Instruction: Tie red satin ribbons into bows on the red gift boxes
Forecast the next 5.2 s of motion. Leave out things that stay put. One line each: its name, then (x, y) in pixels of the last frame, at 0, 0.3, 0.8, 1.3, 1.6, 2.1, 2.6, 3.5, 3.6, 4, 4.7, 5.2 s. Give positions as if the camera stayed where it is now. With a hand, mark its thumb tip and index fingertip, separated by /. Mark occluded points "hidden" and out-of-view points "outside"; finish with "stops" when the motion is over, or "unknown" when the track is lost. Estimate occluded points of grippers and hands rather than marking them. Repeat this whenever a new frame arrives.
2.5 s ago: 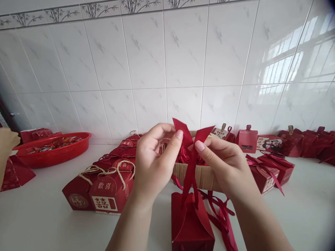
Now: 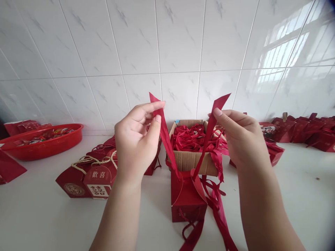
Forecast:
red satin ribbon: (187, 174) (188, 175) (188, 174) (182, 172) (183, 171) (191, 147) (191, 148) (183, 161) (183, 161) (184, 161) (184, 160) (183, 180)
left hand: (162, 117)/(166, 103) (170, 119)/(172, 107) (173, 122)/(176, 106) (168, 119)/(168, 103) (177, 122)/(181, 113) (185, 132)/(170, 104) (182, 130)/(167, 112) (177, 148)/(184, 133) (178, 147)/(184, 132) (183, 132)/(180, 129) (151, 154)/(153, 149) (125, 169)/(122, 181)
right hand: (216, 110)/(211, 120) (217, 110)/(212, 119) (216, 110)/(212, 119) (215, 110)/(210, 121) (209, 112)/(204, 123) (190, 129)/(184, 132) (187, 127)/(176, 124) (189, 147)/(185, 157) (190, 148)/(186, 157) (192, 144)/(187, 153) (224, 154)/(241, 165) (247, 179)/(257, 190)

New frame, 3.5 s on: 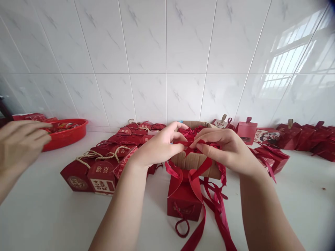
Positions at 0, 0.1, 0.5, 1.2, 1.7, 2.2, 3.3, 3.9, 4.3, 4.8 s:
red square gift box with cord handle: (184, 197) (184, 197) (184, 197) (184, 197) (186, 198) (187, 195) (187, 203) (186, 212) (190, 216) (197, 224)
red satin ribbon: (189, 160) (190, 160) (190, 161) (190, 159) (187, 180) (187, 181) (186, 190) (185, 199) (195, 199) (194, 200)
left hand: (183, 147)/(191, 132) (184, 146)/(190, 132) (191, 132)/(187, 128) (158, 151)/(159, 147) (130, 165)/(126, 177) unknown
right hand: (197, 147)/(192, 156) (197, 148)/(193, 156) (198, 144)/(194, 152) (230, 157)/(247, 169) (251, 183)/(262, 194) (255, 183)/(269, 195) (198, 184)/(211, 199) (200, 194)/(214, 206) (207, 198)/(203, 202) (202, 198)/(197, 198)

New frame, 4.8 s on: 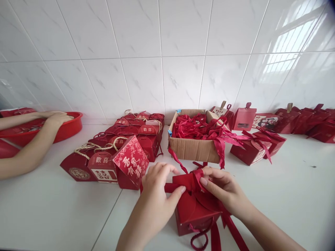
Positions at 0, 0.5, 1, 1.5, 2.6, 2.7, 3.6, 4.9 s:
red satin ribbon: (194, 183) (199, 181) (195, 184) (195, 184) (200, 177) (198, 175) (198, 185) (194, 184)
left hand: (181, 187)/(177, 182) (197, 174)/(196, 177) (180, 173)/(178, 174) (181, 181)/(178, 195) (199, 163)/(202, 151) (193, 158)/(189, 158) (194, 191)/(195, 189) (186, 184)/(192, 185)
right hand: (201, 181)/(197, 181) (202, 181)/(199, 176) (201, 182)/(197, 186) (202, 182)/(200, 189) (197, 189)/(203, 204) (197, 186)/(200, 202) (200, 184)/(199, 182) (196, 186)/(192, 189)

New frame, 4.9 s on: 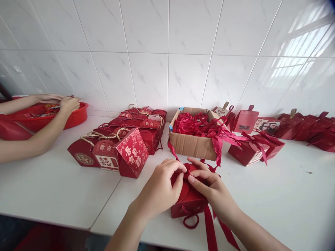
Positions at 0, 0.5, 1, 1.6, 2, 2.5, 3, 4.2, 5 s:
red square gift box with cord handle: (188, 195) (187, 199) (183, 207) (182, 207) (183, 198) (183, 198) (183, 198) (183, 198) (179, 198)
red satin ribbon: (187, 174) (195, 181) (192, 184) (194, 189) (194, 188) (194, 187) (193, 188) (193, 188) (189, 186)
left hand: (181, 174)/(186, 175) (188, 180)/(190, 180) (184, 186)/(187, 185) (181, 185)/(189, 186) (175, 182)/(183, 179) (181, 184)/(179, 182) (180, 184)/(177, 185) (183, 185)/(178, 187) (181, 170)/(173, 180)
right hand: (189, 176)/(185, 179) (200, 164)/(191, 180) (200, 179)/(194, 171) (195, 183)/(190, 183) (200, 179)/(182, 196) (196, 178)/(183, 187) (198, 178)/(189, 186) (190, 175)/(196, 175) (184, 174)/(194, 175)

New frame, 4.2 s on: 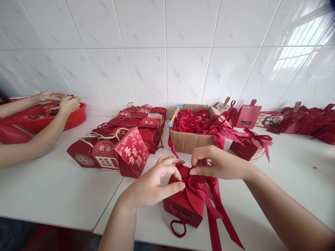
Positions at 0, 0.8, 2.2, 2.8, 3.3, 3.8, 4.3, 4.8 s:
red square gift box with cord handle: (185, 199) (180, 199) (185, 193) (192, 195) stops
red satin ribbon: (195, 188) (191, 186) (190, 181) (193, 180) (195, 179) (195, 181) (195, 182) (196, 184)
left hand: (184, 185)/(180, 187) (182, 170)/(175, 180) (188, 172)/(176, 172) (190, 167)/(176, 172) (192, 171)/(178, 175) (193, 175)/(177, 176) (195, 174)/(181, 177) (195, 178)/(179, 178)
right hand: (192, 174)/(198, 174) (186, 174)/(196, 174) (190, 169)/(202, 171) (193, 167)/(204, 169) (195, 165)/(204, 167) (197, 164)/(207, 164) (195, 168)/(205, 174) (198, 169)/(212, 173)

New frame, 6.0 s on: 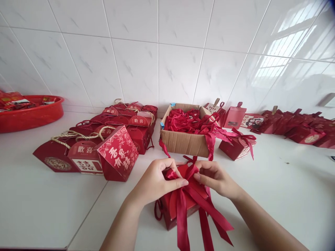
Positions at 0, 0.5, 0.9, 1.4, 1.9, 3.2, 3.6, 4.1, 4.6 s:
left hand: (188, 181)/(177, 181) (190, 182)/(178, 181) (192, 182)/(176, 181) (193, 180)/(178, 181) (194, 186)/(183, 182) (187, 174)/(175, 186) (181, 162)/(178, 183) (187, 167)/(179, 184) (183, 161)/(177, 181)
right hand: (196, 175)/(194, 179) (198, 173)/(195, 176) (195, 172)/(192, 171) (197, 170)/(194, 163) (197, 172)/(196, 171) (199, 180)/(197, 180) (194, 186)/(188, 193) stops

